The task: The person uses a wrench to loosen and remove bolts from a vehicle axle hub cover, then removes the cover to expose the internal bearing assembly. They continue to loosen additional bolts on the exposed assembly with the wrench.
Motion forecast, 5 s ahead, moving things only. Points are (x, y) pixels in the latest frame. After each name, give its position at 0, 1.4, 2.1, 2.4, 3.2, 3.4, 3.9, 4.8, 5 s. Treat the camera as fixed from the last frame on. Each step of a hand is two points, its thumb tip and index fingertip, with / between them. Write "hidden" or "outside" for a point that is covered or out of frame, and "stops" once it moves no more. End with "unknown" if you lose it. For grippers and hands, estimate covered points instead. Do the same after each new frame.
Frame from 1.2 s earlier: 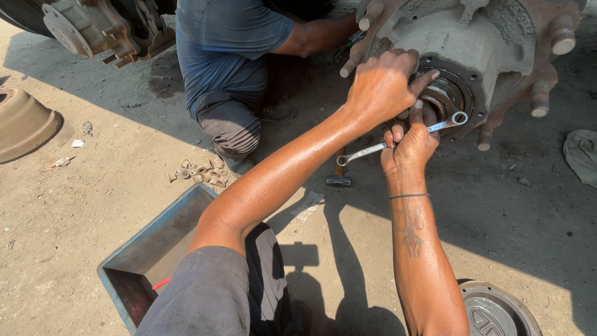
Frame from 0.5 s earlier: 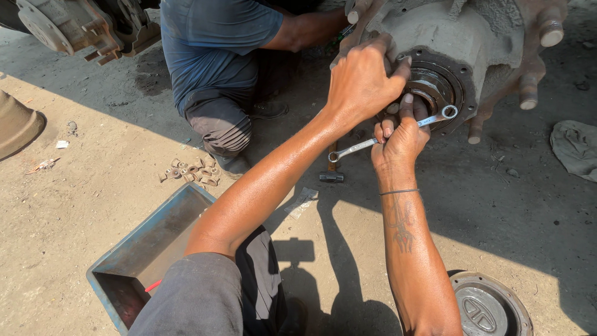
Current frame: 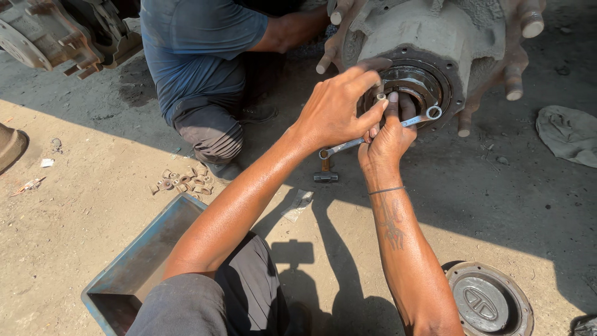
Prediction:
silver double-ended ring wrench: (381, 133) (372, 141) (357, 159) (358, 160) (362, 166) (361, 167) (357, 169) (357, 173) (358, 177)
small steel bolt: (381, 96) (393, 96) (341, 127) (340, 129) (343, 136) (342, 137) (341, 140) (344, 139) (349, 141)
left hand: (383, 103)/(375, 89) (379, 85)/(374, 83) (323, 117)/(336, 122) (327, 121)/(336, 124) (329, 130)/(336, 124) (330, 127)/(335, 126) (331, 128)/(334, 130) (333, 137)/(340, 126) (335, 135)/(340, 130)
right hand: (394, 94)/(390, 88) (387, 107)/(387, 107) (339, 137)/(344, 134) (339, 140)/(344, 136) (342, 144)/(347, 139) (342, 147)/(347, 142) (341, 149)/(347, 143) (351, 144)/(345, 149) (356, 147)/(349, 153)

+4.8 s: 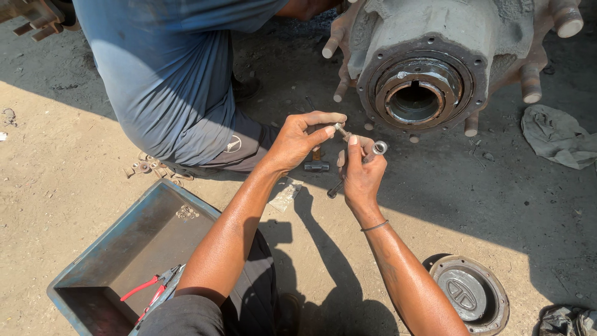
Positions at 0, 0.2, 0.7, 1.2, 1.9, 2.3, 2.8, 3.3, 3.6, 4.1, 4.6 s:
silver double-ended ring wrench: (357, 170) (358, 174) (362, 175) (363, 172) (352, 167) (356, 173) (448, 263) (438, 268) (395, 307) (386, 291) (376, 278)
small steel bolt: (343, 132) (346, 135) (357, 130) (358, 131) (339, 133) (333, 149) hidden hidden hidden (425, 279) (425, 279)
left hand: (334, 131)/(342, 119) (337, 129)/(341, 123) (352, 130)/(357, 116) (352, 130)/(355, 114) (331, 129)/(334, 120) (330, 145)/(331, 137) (331, 166)/(325, 155) (206, 185)/(202, 182) (193, 228)/(188, 227) (220, 217)/(205, 199) (220, 215)/(206, 202)
right hand: (354, 139)/(346, 144) (358, 142)/(350, 148) (367, 138)/(363, 149) (365, 139)/(362, 144) (349, 132)/(342, 145) (343, 151)/(334, 150) (443, 274)/(446, 270) (413, 256)/(415, 261) (368, 283)/(367, 274) (373, 293)/(377, 276) (367, 285)/(370, 281)

